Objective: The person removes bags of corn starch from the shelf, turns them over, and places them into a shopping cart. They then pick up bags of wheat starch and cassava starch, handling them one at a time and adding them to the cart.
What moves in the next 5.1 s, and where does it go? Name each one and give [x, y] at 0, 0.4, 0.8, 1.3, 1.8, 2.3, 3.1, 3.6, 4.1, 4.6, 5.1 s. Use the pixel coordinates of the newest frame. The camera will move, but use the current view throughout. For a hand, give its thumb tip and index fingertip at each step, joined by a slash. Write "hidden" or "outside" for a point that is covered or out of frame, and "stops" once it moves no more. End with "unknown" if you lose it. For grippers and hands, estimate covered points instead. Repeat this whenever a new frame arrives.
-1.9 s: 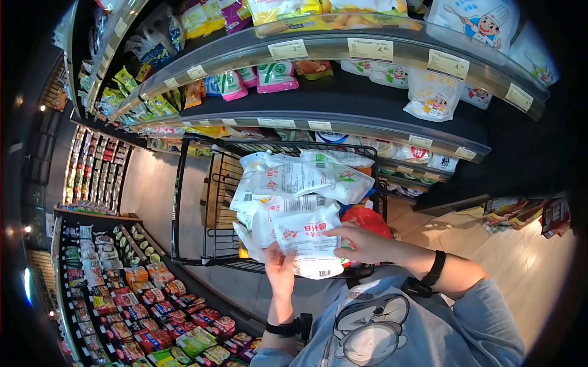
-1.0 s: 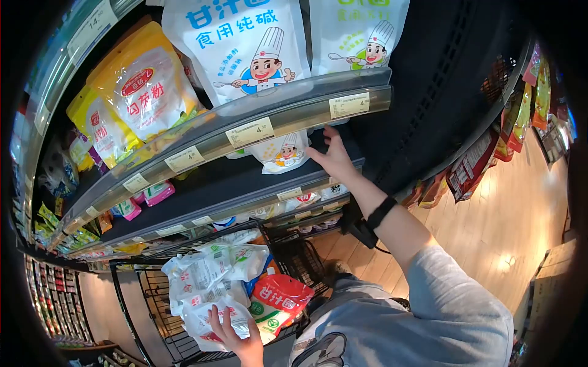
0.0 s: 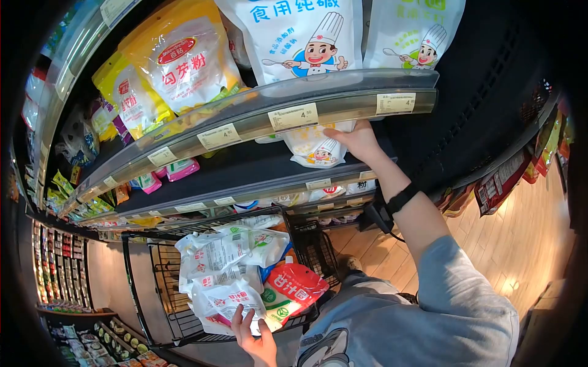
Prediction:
white wheat starch pouch with yellow lettering: [319, 147] [319, 166] [324, 196] [279, 252] [202, 311] [208, 307] [171, 296] [206, 312] [213, 307] [218, 280] [215, 279]
white wheat starch pouch with yellow lettering: hidden [321, 154] [322, 175] [278, 231] hidden hidden [217, 310] [252, 335] [252, 334] [222, 315] [221, 310]
white wheat starch pouch with yellow lettering: hidden [323, 141] [330, 149] [286, 210] hidden hidden hidden hidden hidden hidden hidden
left hand: [262, 322]/[252, 312] [264, 320]/[258, 311] [269, 318]/[265, 309] [272, 312]/[254, 300] [210, 351]/[206, 317] [220, 326]/[211, 314] [234, 320]/[206, 321] [227, 316]/[216, 312] [225, 316]/[216, 310] [246, 334]/[215, 332] [258, 332]/[239, 316]
right hand: [327, 133]/[334, 121] [336, 167]/[334, 145] [340, 182]/[328, 169] [310, 252]/[296, 229] [194, 290]/[194, 287] [221, 308]/[214, 278] [230, 312]/[216, 304] [247, 312]/[238, 303] [252, 296]/[258, 287] [251, 270]/[256, 263] [253, 268]/[257, 259]

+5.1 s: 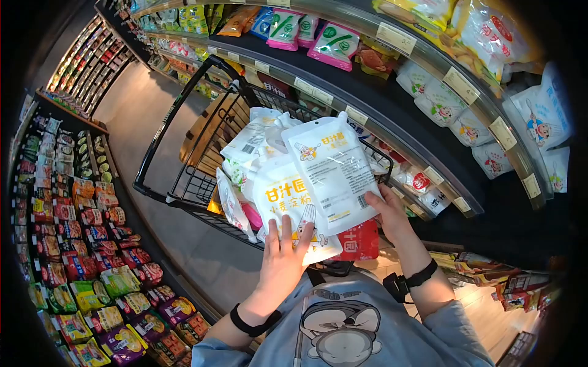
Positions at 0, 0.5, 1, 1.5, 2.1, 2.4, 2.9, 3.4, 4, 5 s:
white wheat starch pouch with yellow lettering: [333, 172] [332, 169] [317, 183] [292, 187] [234, 161] [236, 147] [220, 151] hidden hidden hidden
white wheat starch pouch with yellow lettering: [294, 206] [236, 190] [268, 190] [267, 200] [248, 181] [242, 164] [224, 174] hidden hidden hidden
white wheat starch pouch with yellow lettering: hidden [301, 249] [301, 249] [301, 249] [294, 208] [292, 208] [268, 180] [276, 197] [286, 204] [249, 152]
left hand: [303, 255]/[310, 226] [222, 238]/[229, 216] [264, 230]/[266, 217] [253, 230]/[268, 221] [224, 194]/[228, 186] [218, 181]/[207, 176] [307, 265]/[294, 217] [290, 247]/[297, 219] [274, 247]/[292, 219] [221, 159]/[234, 149]
right hand: [369, 193]/[366, 187] [368, 194]/[363, 187] [352, 205]/[350, 199] [329, 208]/[327, 206] [310, 238]/[328, 221] [309, 240]/[328, 219] [296, 255]/[297, 212] [338, 226]/[343, 198] [333, 239]/[321, 227] [369, 227]/[357, 223]

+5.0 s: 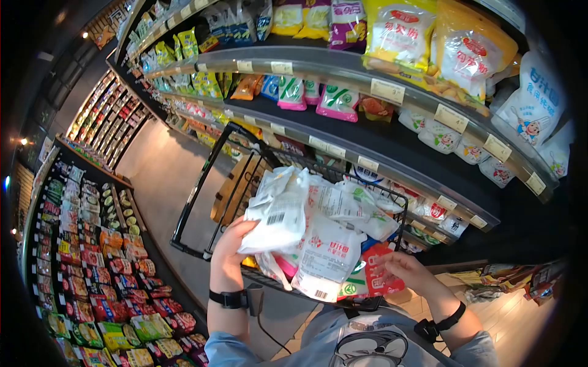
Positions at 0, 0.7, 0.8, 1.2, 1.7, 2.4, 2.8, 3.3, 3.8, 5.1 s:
white wheat starch pouch with yellow lettering: [277, 211] [292, 176] [301, 176] stops
white cassava starch pouch with red lettering: [497, 171] [497, 171] [497, 171] [497, 171] [496, 167] [501, 169] [502, 198] [429, 228] [433, 248] [425, 233]
left hand: [256, 222]/[265, 212] [267, 197]/[260, 181] [303, 206]/[298, 184] [436, 250]/[437, 230] [437, 257]/[434, 244] [439, 271]/[439, 259] [447, 271]/[444, 255] [439, 268]/[437, 247] [431, 277]/[426, 256] [430, 280]/[427, 256]
right hand: [388, 264]/[378, 262] [454, 245]/[448, 241] [473, 231]/[471, 226] [509, 186]/[519, 179] [510, 148]/[516, 144] [508, 170]/[517, 165] [500, 204]/[510, 200] [445, 259]/[452, 245] [451, 244]/[440, 242] [452, 250]/[441, 237]

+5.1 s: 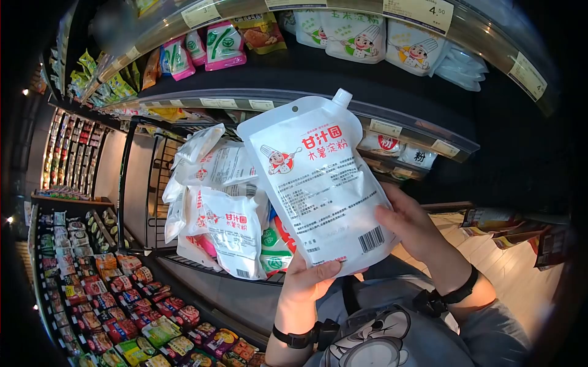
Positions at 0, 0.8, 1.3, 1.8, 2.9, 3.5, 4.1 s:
white cassava starch pouch with red lettering: [317, 188] [321, 194] [331, 202] [166, 221] [186, 217] stops
left hand: [337, 266]/[338, 222] [337, 266]/[339, 229] [334, 247]/[330, 224] [166, 249]/[167, 238] [198, 253]/[178, 248] [246, 244]/[230, 229] [334, 241]/[324, 218]
right hand: [377, 211]/[364, 186] [376, 215]/[363, 193] [375, 218]/[365, 200] [356, 201]/[344, 199] [343, 200]/[340, 194] [370, 191]/[364, 186] [461, 66]/[467, 61]

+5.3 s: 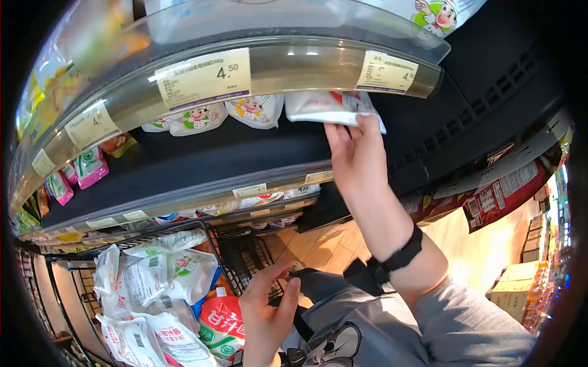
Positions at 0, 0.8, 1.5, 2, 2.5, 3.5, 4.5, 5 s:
white cassava starch pouch with red lettering: [333, 106] [341, 200] [231, 278] [239, 284] [229, 283] [328, 196] [327, 96] hidden
left hand: [296, 280]/[285, 265] [295, 245]/[271, 214] [229, 321]/[230, 260] [230, 326]/[231, 264] [243, 323]/[237, 256] [324, 231]/[296, 196] [322, 239]/[307, 211] [291, 162]/[283, 142]
right hand: [359, 114]/[352, 101] [382, 231]/[377, 206] [310, 322]/[314, 315] [291, 284]/[282, 260] [306, 305]/[272, 286] [348, 226]/[342, 210] [342, 63]/[338, 63] [315, 92]/[315, 90]

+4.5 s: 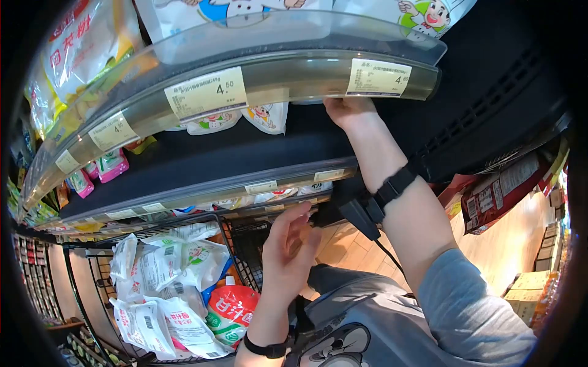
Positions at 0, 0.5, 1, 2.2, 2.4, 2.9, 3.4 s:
white cassava starch pouch with red lettering: [143, 326] [143, 326] [143, 326] [143, 326] [141, 328] [131, 322] [126, 320]
left hand: [319, 233]/[307, 206] [295, 161]/[289, 143] [258, 191]/[254, 175] [158, 359]/[150, 353] [158, 355]/[138, 348] [151, 345]/[129, 332] [132, 343]/[118, 328]
right hand: [345, 66]/[342, 66] [319, 95]/[320, 92] [287, 93]/[287, 91] [225, 290]/[225, 272] [234, 308]/[237, 288] [219, 315]/[209, 302] [211, 309]/[208, 298]

